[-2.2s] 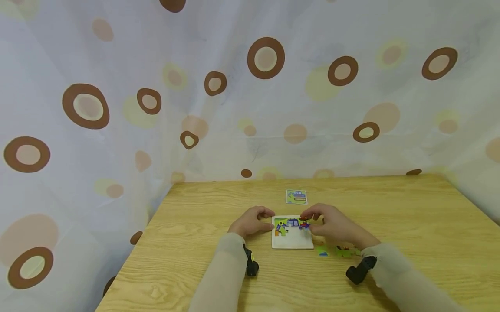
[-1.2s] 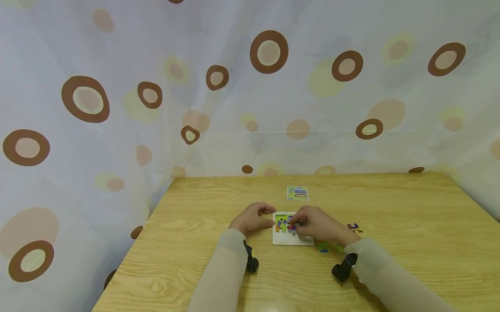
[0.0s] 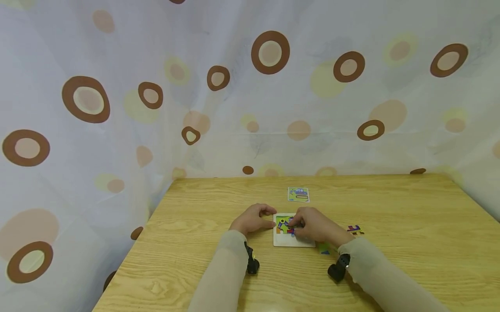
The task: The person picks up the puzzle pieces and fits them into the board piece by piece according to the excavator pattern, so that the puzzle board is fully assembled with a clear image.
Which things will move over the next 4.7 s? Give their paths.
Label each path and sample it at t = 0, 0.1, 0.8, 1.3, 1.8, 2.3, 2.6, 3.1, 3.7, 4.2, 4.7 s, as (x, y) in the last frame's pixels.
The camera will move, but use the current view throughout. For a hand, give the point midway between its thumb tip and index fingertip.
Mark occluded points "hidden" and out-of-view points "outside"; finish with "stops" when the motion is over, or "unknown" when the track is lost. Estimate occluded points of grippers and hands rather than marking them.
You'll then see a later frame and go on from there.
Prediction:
right hand: (295, 227) (295, 227) (293, 227) (291, 226) (292, 227) (291, 227) (291, 227) (292, 226) (293, 224) (307, 221) (330, 216)

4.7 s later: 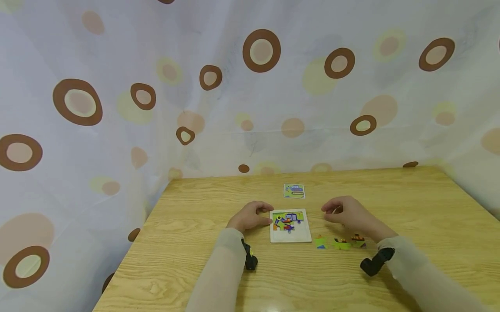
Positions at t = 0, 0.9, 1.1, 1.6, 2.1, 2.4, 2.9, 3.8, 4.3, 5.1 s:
dark purple and red puzzle piece: (350, 223) (350, 223) (350, 223) (349, 224) (348, 223) (342, 219) (324, 217) (301, 221) (298, 225) (298, 224)
right hand: (325, 211) (351, 216) (351, 220) (351, 219) (350, 219) (345, 215) (328, 215) (302, 220) (301, 223) (300, 224)

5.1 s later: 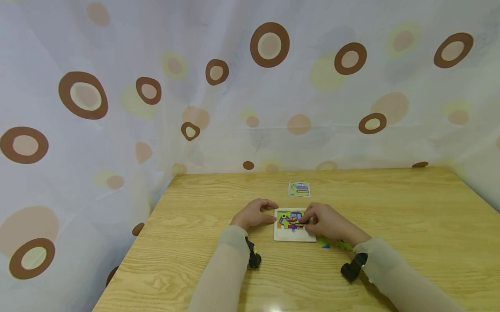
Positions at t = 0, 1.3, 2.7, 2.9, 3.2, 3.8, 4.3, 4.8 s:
green puzzle piece with blue patch: (325, 244) (325, 244) (326, 242) (325, 241) (321, 236) (305, 232) (290, 231) (284, 231)
right hand: (305, 223) (316, 219) (327, 236) (327, 235) (323, 230) (306, 227) (294, 227) (288, 229)

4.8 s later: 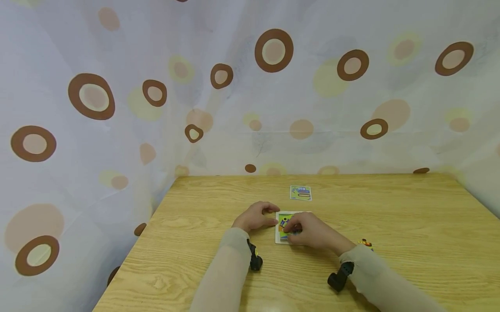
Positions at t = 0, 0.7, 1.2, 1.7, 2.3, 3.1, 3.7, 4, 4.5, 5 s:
right hand: (290, 232) (289, 232) (288, 232) (288, 233) (290, 234) (292, 230) (312, 223) (324, 221) (339, 231) (344, 239)

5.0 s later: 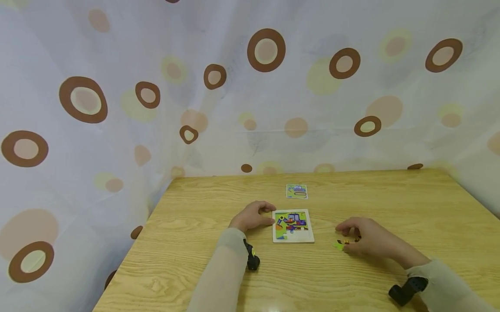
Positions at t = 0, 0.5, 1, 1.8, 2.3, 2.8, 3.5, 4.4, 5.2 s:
green puzzle piece with dark and orange edge: (343, 245) (343, 246) (339, 237) (317, 229) (301, 232) (293, 232) stops
right hand: (340, 236) (341, 242) (336, 234) (318, 225) (305, 230) (295, 231) stops

